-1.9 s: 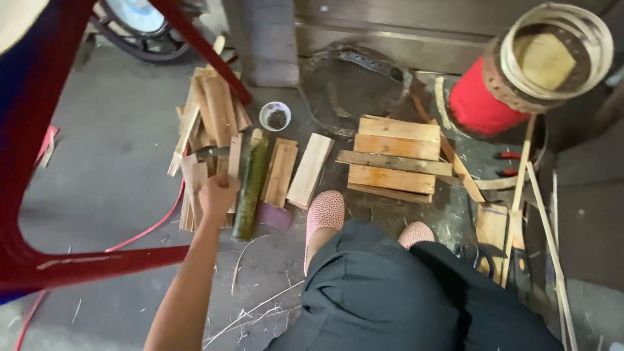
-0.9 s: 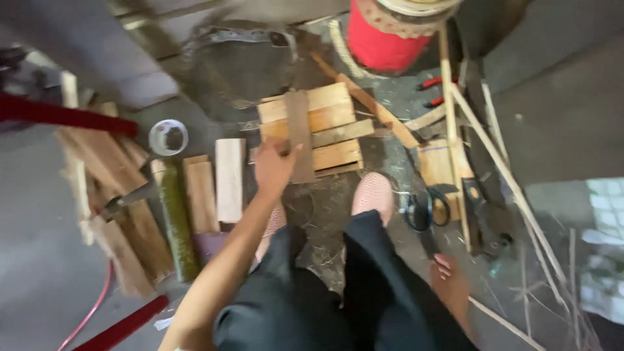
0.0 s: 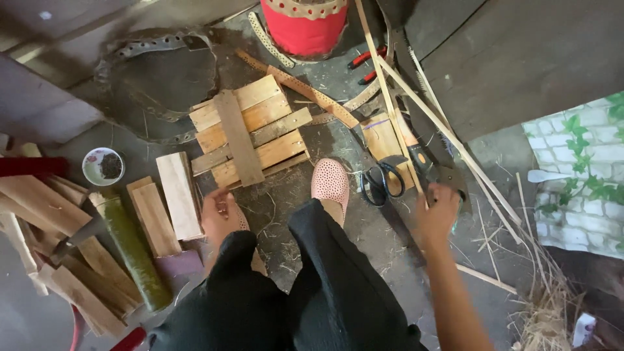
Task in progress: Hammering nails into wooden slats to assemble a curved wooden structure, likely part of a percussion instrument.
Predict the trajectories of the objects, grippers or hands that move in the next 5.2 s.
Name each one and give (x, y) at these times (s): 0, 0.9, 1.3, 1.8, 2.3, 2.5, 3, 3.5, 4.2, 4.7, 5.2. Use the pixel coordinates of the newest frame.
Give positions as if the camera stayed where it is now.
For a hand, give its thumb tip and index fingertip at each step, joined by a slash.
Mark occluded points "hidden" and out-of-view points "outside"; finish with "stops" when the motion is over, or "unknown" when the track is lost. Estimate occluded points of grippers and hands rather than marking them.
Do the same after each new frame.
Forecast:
thin brown wooden slat: (239, 138) (239, 138) (239, 138) (239, 138) (239, 138) (239, 138) (239, 138) (239, 138) (273, 138) (272, 146) (272, 146)
claw hammer: (413, 146) (432, 139) (443, 173) (407, 193) (387, 223) (398, 192) (381, 194) (351, 163) (341, 159) (323, 149) (277, 135)
long thin bamboo strip: (388, 101) (395, 97) (369, 134) (406, 119) stops
left hand: (227, 195)/(224, 189) (238, 209)/(230, 196) (233, 223)/(227, 210) (242, 232)/(233, 217) (214, 213)/(224, 208) (226, 220)/(219, 209) (242, 222)/(235, 203) (265, 176)/(252, 165) (269, 153)/(258, 136) (234, 156)/(227, 150) (236, 156)/(228, 149)
right hand: (420, 195)/(431, 187) (450, 168)/(465, 154) (453, 176)/(452, 171) (399, 177)/(416, 182) (390, 214)/(409, 219) (404, 201)/(408, 204) (404, 212)/(404, 210) (388, 192)/(392, 182) (368, 188)/(382, 186) (363, 175)/(372, 170) (325, 163)/(329, 156)

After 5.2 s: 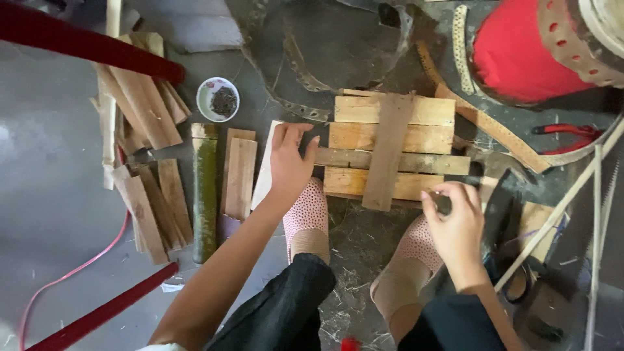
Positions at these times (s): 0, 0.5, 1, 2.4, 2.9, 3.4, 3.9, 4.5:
claw hammer: (483, 200) (483, 200) (483, 200) (449, 181) (451, 191) (456, 191) (461, 191) (457, 195)
small metal nail: hidden hidden hidden hidden (239, 105) (347, 130) (349, 138) (356, 134)
left hand: (315, 140)/(308, 128) (181, 116)/(170, 102) (196, 114)/(193, 111) (203, 117)/(207, 115) (229, 104)/(237, 94) (347, 134)/(348, 125) (345, 141)/(349, 131) (354, 136)/(352, 126)
right hand: (425, 194)/(436, 190) (458, 211)/(468, 207) (460, 209)/(470, 209) (455, 190)/(449, 196) (443, 201)/(447, 218) (440, 199)/(442, 220) (439, 201)/(441, 220) (441, 198)/(447, 211)

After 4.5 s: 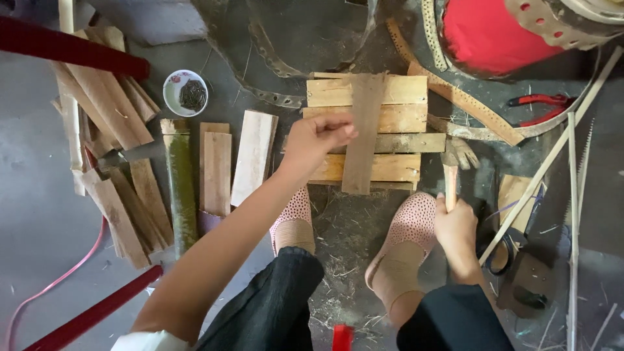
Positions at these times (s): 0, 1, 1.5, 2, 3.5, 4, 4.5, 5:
small metal nail: (353, 128) (362, 100) (366, 107) (358, 134) (368, 135) stops
left hand: (351, 130)/(350, 119) (358, 105)/(361, 99) (363, 112)/(362, 103) (355, 137)/(356, 128) (362, 136)/(363, 131) stops

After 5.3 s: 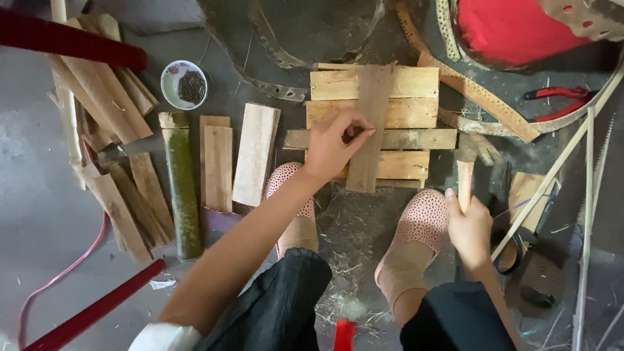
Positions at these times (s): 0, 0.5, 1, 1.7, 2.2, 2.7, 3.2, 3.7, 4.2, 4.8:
claw hammer: (465, 197) (498, 192) (433, 189) (425, 193) (419, 192) (422, 192) (431, 191) (424, 190) (420, 188) (433, 191)
left hand: (369, 129)/(366, 124) (367, 132)/(361, 124) (366, 128)/(353, 123) stops
right hand: (449, 192)/(454, 208) (499, 188)/(472, 213) (433, 186)/(427, 221) (418, 191)/(418, 202) (415, 192)/(417, 202) (416, 190)/(422, 198) (422, 193)/(428, 193) (416, 193)/(424, 198) (419, 193)/(425, 203) (428, 195)/(429, 187)

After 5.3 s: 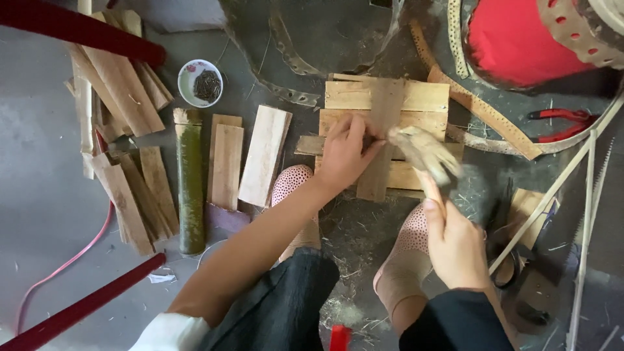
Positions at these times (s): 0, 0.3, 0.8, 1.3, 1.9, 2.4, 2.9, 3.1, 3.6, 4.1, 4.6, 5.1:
claw hammer: (435, 200) (436, 202) (445, 202) (448, 200) (439, 200) (430, 200) (433, 199) (444, 205) (444, 205) (440, 203) (433, 203) (433, 203)
left hand: (378, 143)/(371, 131) (378, 142)/(372, 132) (379, 140)/(371, 131) (380, 141)/(371, 133) (381, 140)/(381, 136) stops

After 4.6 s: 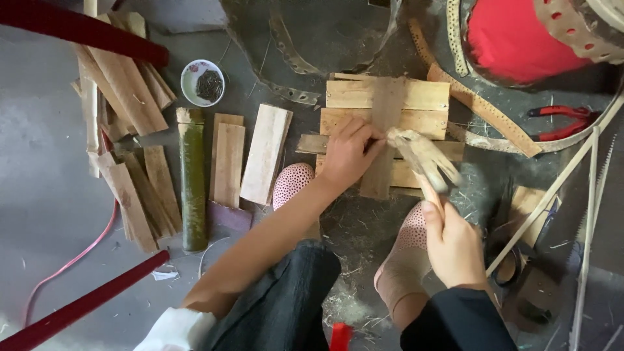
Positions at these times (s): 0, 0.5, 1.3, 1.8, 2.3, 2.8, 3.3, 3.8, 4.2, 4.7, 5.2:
claw hammer: (434, 201) (434, 200) (484, 212) (459, 201) (441, 199) (438, 201) (442, 201) (436, 199) (438, 200) (431, 202) (429, 202)
right hand: (424, 206)/(430, 213) (431, 209)/(436, 210) (481, 211)/(467, 228) (459, 208)/(449, 227) (437, 205)/(435, 217) (433, 207)/(433, 226) (439, 204)/(426, 226) (427, 204)/(437, 194) (427, 203)/(435, 187) (423, 205)/(431, 193) (423, 207)/(432, 203)

